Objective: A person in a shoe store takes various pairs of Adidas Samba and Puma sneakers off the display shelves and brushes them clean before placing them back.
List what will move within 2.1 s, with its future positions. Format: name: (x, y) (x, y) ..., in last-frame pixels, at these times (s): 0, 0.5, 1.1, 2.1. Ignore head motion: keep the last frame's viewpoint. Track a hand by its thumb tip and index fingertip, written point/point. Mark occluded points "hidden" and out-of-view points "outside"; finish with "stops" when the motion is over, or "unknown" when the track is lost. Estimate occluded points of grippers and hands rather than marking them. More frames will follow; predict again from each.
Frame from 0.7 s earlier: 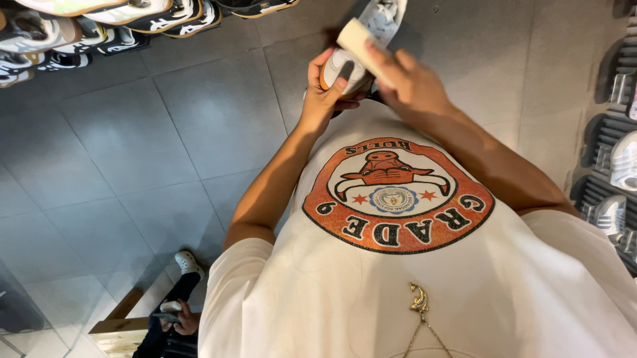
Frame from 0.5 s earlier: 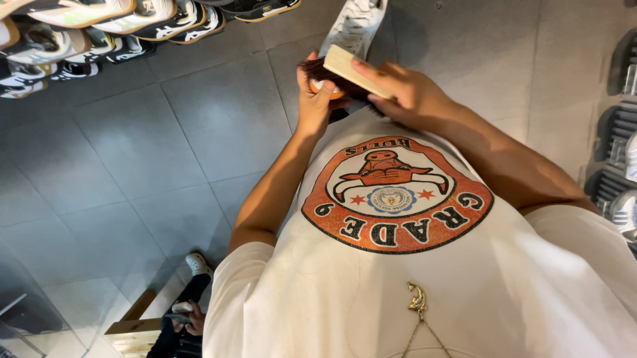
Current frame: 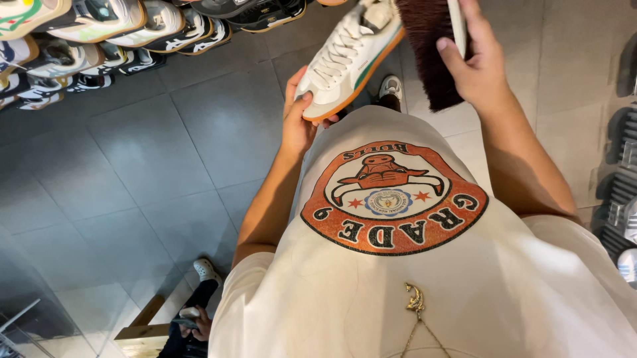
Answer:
white sneaker with green stripe and gum sole: (350, 58) (375, 52) (376, 61) (291, 88)
wooden shoe brush with dark bristles: (436, 48) (476, 49) (365, 87) outside
left hand: (310, 101)/(309, 76) (321, 111)/(325, 81) (341, 108)/(357, 102) (284, 125)/(265, 109)
right hand: (449, 42)/(465, 0) (489, 20)/outside (384, 117)/(360, 83) outside

